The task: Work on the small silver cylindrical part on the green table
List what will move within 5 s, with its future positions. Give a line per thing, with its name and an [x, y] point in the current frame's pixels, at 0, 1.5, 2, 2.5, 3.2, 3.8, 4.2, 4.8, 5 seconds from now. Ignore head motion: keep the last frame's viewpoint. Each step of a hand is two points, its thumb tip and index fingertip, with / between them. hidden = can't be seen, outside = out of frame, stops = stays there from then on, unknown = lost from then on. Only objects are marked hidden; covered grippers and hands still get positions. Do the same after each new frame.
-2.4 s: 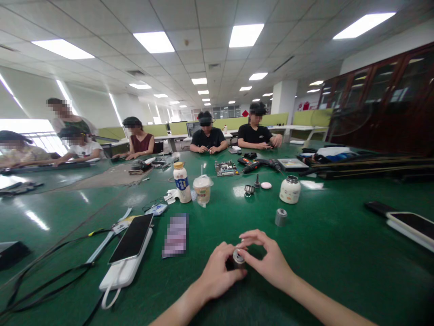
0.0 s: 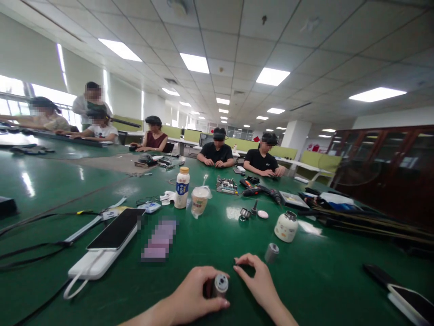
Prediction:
tiny metal gear: [235, 264] [239, 256] [227, 271] [225, 279] [232, 271] [237, 265] [233, 269] [227, 277] [225, 280]
right hand: [236, 266]/[238, 267] [239, 257]/[243, 255] [229, 271]/[232, 265] [234, 259]/[237, 270] [223, 281]/[220, 279] [238, 262]/[237, 264] [225, 277]/[224, 276] [224, 274]/[227, 284] [236, 254]/[235, 276]

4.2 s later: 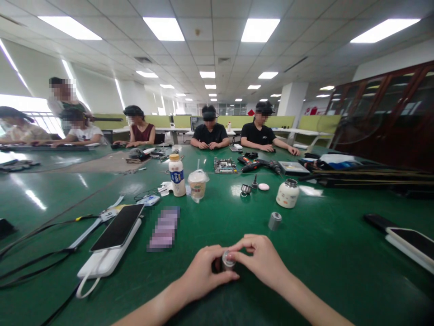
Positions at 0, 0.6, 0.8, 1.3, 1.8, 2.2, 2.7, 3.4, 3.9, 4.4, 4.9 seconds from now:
tiny metal gear: [236, 244] [231, 252] [229, 255] [234, 238] [234, 238] [232, 246] [230, 255] [241, 241] [235, 248] [229, 256] [241, 229]
left hand: [240, 278]/[232, 267] [240, 280]/[235, 264] [240, 280]/[236, 257] [240, 279]/[236, 257] [240, 280]/[236, 258] [239, 278]/[233, 267] [241, 281]/[236, 262] [240, 281]/[237, 254] [241, 281]/[233, 266] [240, 280]/[234, 266] [241, 282]/[237, 255]
right hand: [228, 254]/[226, 253] [226, 252]/[231, 259] [236, 232]/[238, 251] [234, 237]/[232, 239] [234, 238]/[232, 239] [227, 255]/[223, 256] [236, 232]/[240, 253] [242, 237]/[241, 236] [229, 252]/[226, 251] [230, 249]/[228, 246] [243, 229]/[242, 229]

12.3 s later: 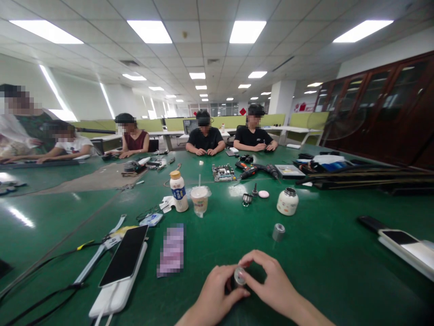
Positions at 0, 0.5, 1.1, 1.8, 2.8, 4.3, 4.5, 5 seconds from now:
tiny metal gear: hidden [250, 244] [244, 268] hidden [250, 252] hidden hidden hidden
right hand: [243, 271]/[240, 268] [252, 246]/[253, 250] [245, 265]/[245, 271] [242, 273]/[242, 277] [252, 253]/[251, 254] [242, 273]/[242, 283] [243, 268]/[244, 273] [243, 273]/[241, 275]

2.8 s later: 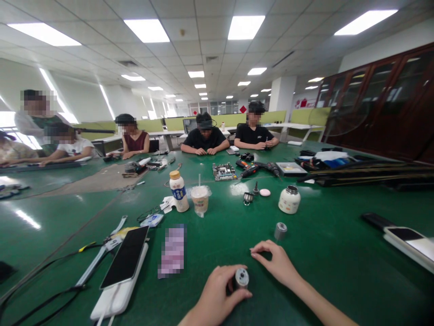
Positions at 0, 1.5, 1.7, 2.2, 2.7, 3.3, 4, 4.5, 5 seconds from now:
right hand: [253, 252]/[252, 254] [243, 274]/[243, 283] [244, 268]/[245, 273] [244, 273]/[242, 276] [243, 275]/[240, 278] [252, 253]/[250, 255] [244, 272]/[244, 281] [242, 274]/[242, 283] [245, 273]/[241, 267]

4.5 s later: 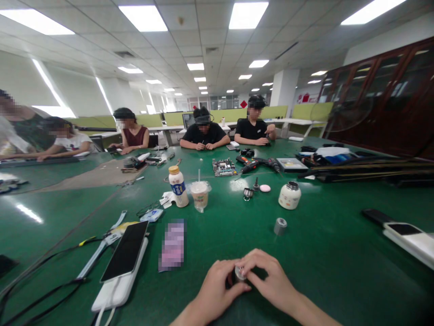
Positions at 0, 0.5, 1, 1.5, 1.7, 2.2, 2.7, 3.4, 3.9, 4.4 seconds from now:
tiny metal gear: hidden hidden hidden [247, 244] [252, 248] hidden hidden [247, 246] [246, 248] [244, 263]
right hand: [242, 268]/[242, 277] [245, 267]/[241, 262] [247, 267]/[243, 263] [251, 246]/[251, 247] [251, 246]/[254, 251] [245, 264]/[249, 279] [243, 264]/[248, 272] [249, 248]/[251, 247] [249, 249]/[248, 249] [244, 259]/[250, 261]

